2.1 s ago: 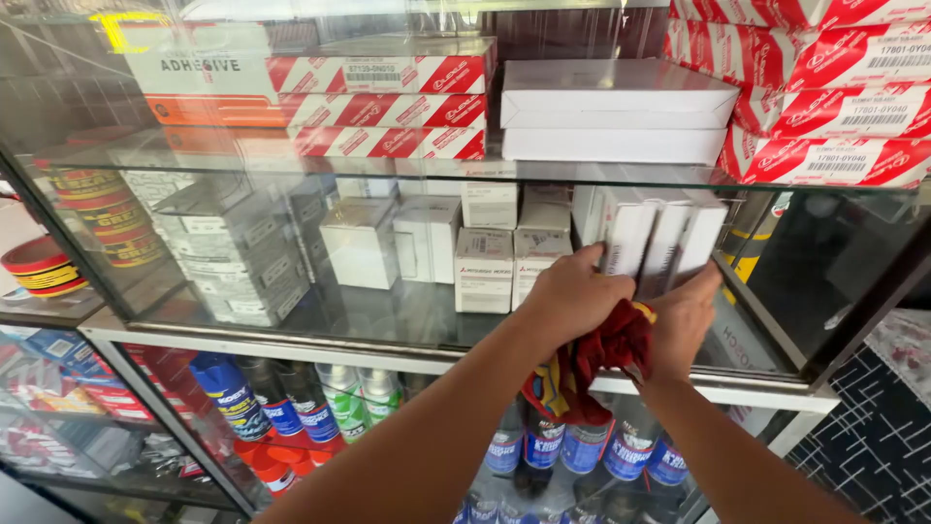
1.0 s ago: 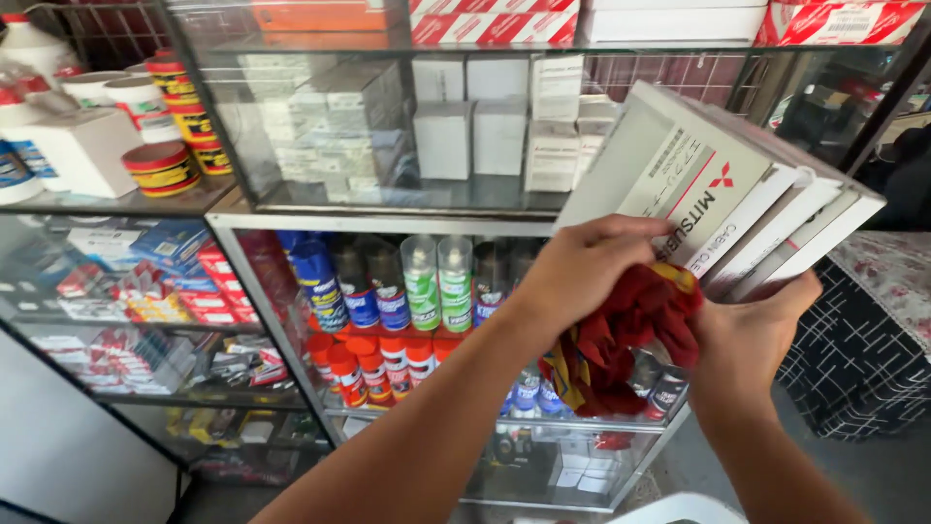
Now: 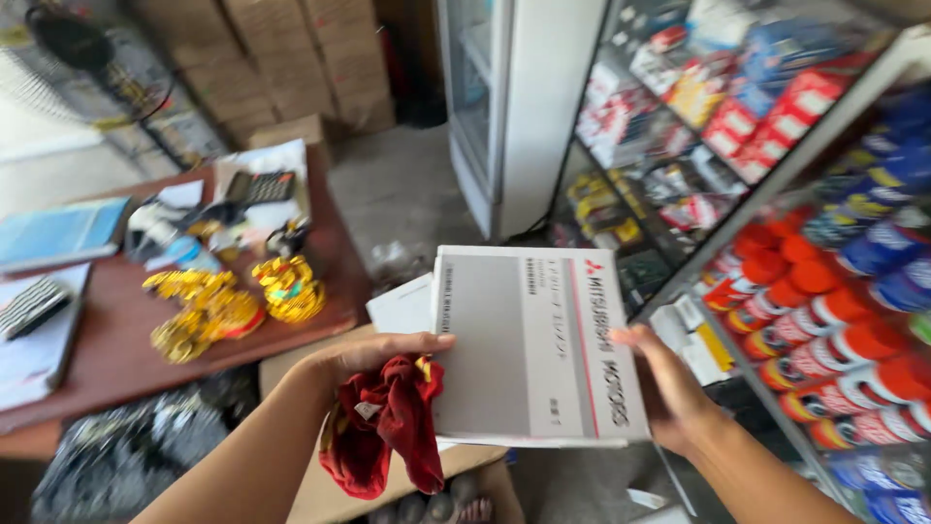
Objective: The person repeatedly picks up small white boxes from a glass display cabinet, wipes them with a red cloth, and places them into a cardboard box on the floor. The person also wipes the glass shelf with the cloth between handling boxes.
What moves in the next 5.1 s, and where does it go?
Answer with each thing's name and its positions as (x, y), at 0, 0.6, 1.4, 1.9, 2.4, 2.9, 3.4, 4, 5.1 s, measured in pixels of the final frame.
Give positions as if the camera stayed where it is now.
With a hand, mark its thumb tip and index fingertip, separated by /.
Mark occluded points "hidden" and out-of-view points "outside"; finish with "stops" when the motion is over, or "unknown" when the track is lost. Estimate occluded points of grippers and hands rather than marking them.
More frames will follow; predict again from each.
red and yellow cloth: (384, 425) (356, 415) (396, 329) (914, 347) outside outside outside outside outside
stack of flat Mitsubishi filter boxes: (532, 345) (424, 324) (334, 284) stops
left hand: (448, 339)/(451, 372) (393, 348)/(391, 375) (438, 266)/(428, 299) outside/(911, 259) outside outside outside outside outside
right hand: (620, 336)/(586, 342) (461, 313)/(465, 318) (519, 292)/(547, 292) outside/(866, 301) outside outside outside outside unknown

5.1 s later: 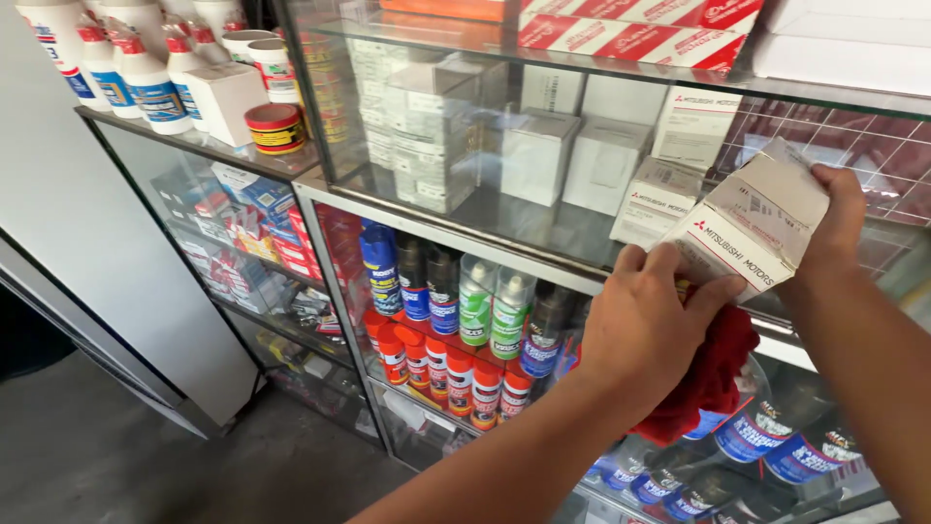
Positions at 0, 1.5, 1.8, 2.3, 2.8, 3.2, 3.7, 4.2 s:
red and yellow cloth: (708, 376) outside outside outside outside outside outside outside
small white Mitsubishi box: (735, 245) outside outside outside outside outside outside outside
small white Mitsubishi box: (793, 167) outside outside outside outside outside outside outside
left hand: (742, 285)/(683, 274) outside outside outside outside outside outside outside
right hand: (822, 169)/(768, 163) (102, 337)/(52, 364) outside outside outside outside outside outside

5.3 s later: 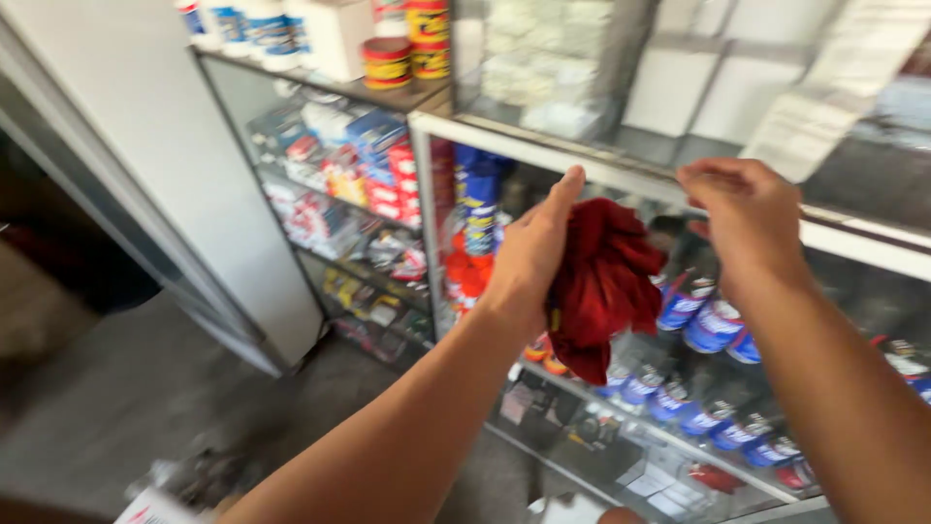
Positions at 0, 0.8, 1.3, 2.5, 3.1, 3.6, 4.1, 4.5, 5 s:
red and yellow cloth: (601, 285) (747, 291) (758, 276) (793, 306) (860, 312) (700, 350) outside outside outside
small white Mitsubishi box: (793, 138) (734, 187) (768, 186) (791, 203) (890, 163) (683, 198) (232, 409) outside outside
stacked pair of white Mitsubishi boxes: (858, 61) (858, 61) (865, 123) (849, 145) outside (915, 185) (359, 356) outside outside
left hand: (574, 181)/(593, 209) (759, 219)/(666, 191) (789, 183)/(709, 193) (840, 232)/(737, 218) outside/(803, 184) (739, 239)/(633, 218) (281, 438)/(189, 425) outside outside
right hand: (682, 178)/(691, 171) (793, 129)/(756, 144) (821, 111)/(747, 118) (768, 180)/(804, 173) (921, 157)/outside (829, 217)/(890, 204) (381, 388)/(398, 322) outside outside

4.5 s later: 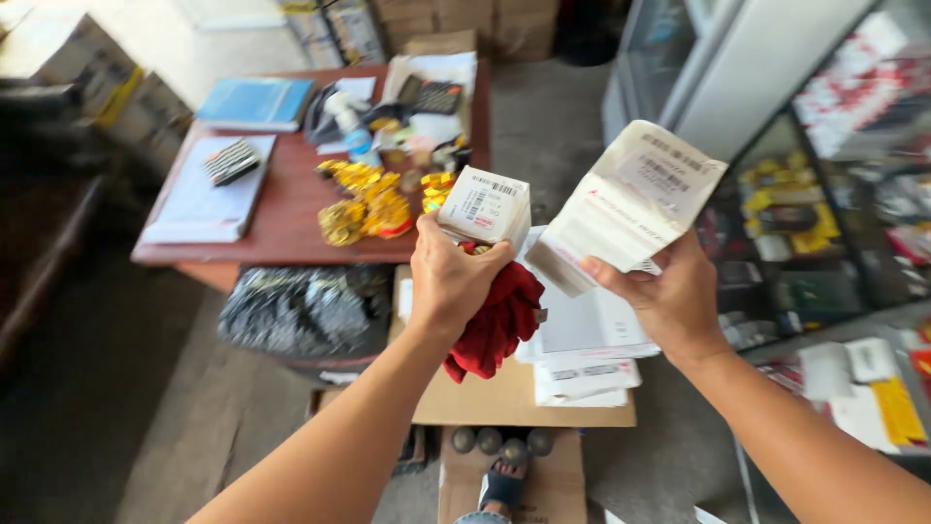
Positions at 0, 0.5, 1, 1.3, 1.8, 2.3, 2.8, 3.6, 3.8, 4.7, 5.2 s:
red and yellow cloth: (496, 320) (402, 424) (406, 433) (402, 450) (387, 445) (382, 403) (467, 316) (723, 238) (680, 271) (566, 334) (575, 315)
small white Mitsubishi box: hidden hidden hidden hidden hidden hidden hidden (686, 295) (636, 299) (547, 308) (565, 293)
small white Mitsubishi box: (484, 208) (385, 334) (389, 349) (393, 358) (390, 333) stops
stacked pair of white Mitsubishi boxes: (626, 207) (450, 318) (431, 345) (440, 344) (431, 343) (505, 284) stops
left hand: (506, 244)/(446, 211) (407, 360)/(358, 341) (415, 374)/(372, 354) (418, 394)/(373, 365) (401, 399)/(349, 332) (417, 357)/(413, 309) (513, 233)/(479, 200) (741, 171)/(716, 180) (693, 214)/(677, 221) (565, 309)/(535, 312) (568, 291)/(565, 298)
right hand: (590, 262)/(625, 208) (446, 364)/(470, 314) (441, 383)/(467, 341) (436, 384)/(464, 339) (434, 390)/(462, 341) (431, 375)/(440, 357) (594, 279)/(598, 249) (742, 254)/(742, 206) (711, 273)/(693, 253) (611, 288)/(603, 262) (601, 292)/(598, 271)

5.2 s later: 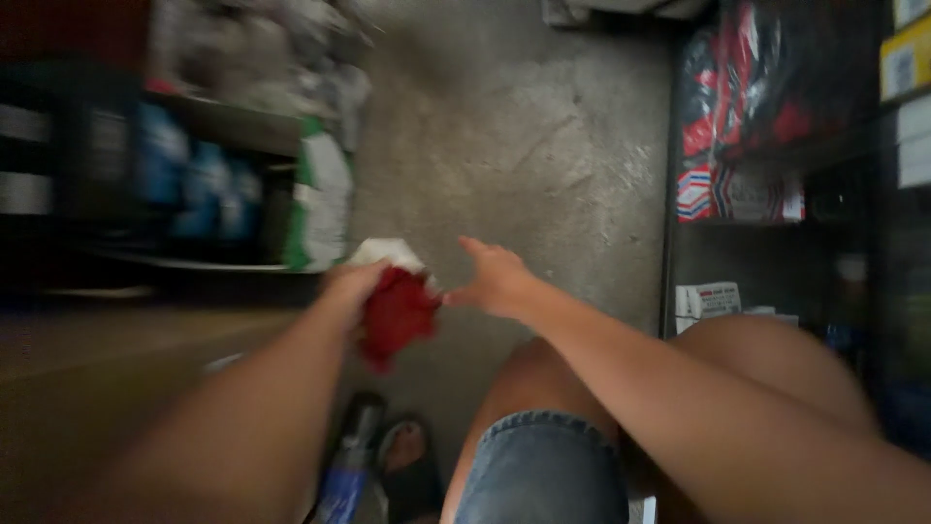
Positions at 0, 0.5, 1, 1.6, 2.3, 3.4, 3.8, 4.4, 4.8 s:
red and yellow cloth: (397, 314) (311, 371) hidden hidden hidden hidden hidden hidden hidden
small white Mitsubishi box: (387, 259) (489, 221) hidden hidden hidden hidden hidden hidden hidden
left hand: (389, 258)/(389, 269) (278, 67)/(420, 207) unknown
right hand: (440, 302)/(458, 230) (461, 311)/(538, 29) unknown

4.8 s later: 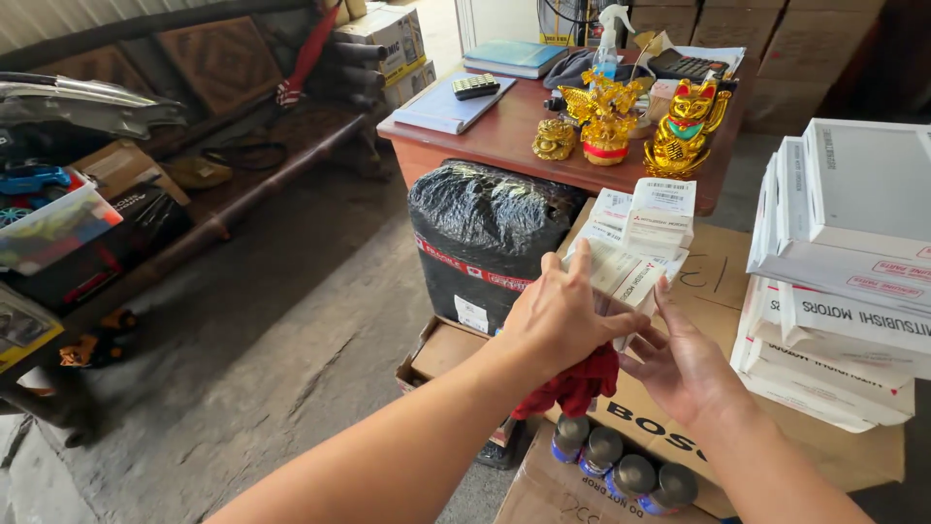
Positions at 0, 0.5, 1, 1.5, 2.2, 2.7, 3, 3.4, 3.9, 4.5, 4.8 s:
red and yellow cloth: (570, 384) (577, 379) (545, 386) (550, 382) (867, 363) outside hidden hidden hidden hidden hidden
small white Mitsubishi box: (623, 287) (607, 302) (576, 312) (594, 308) (629, 299) (629, 299) hidden hidden hidden hidden hidden
left hand: (644, 330)/(572, 241) (601, 290)/(601, 309) (575, 313)/(542, 295) (589, 331)/(593, 298) outside/(875, 266) unknown
right hand: (665, 284)/(638, 297) (634, 297)/(630, 309) (610, 336)/(611, 319) (606, 356)/(608, 318) outside/(903, 310) unknown

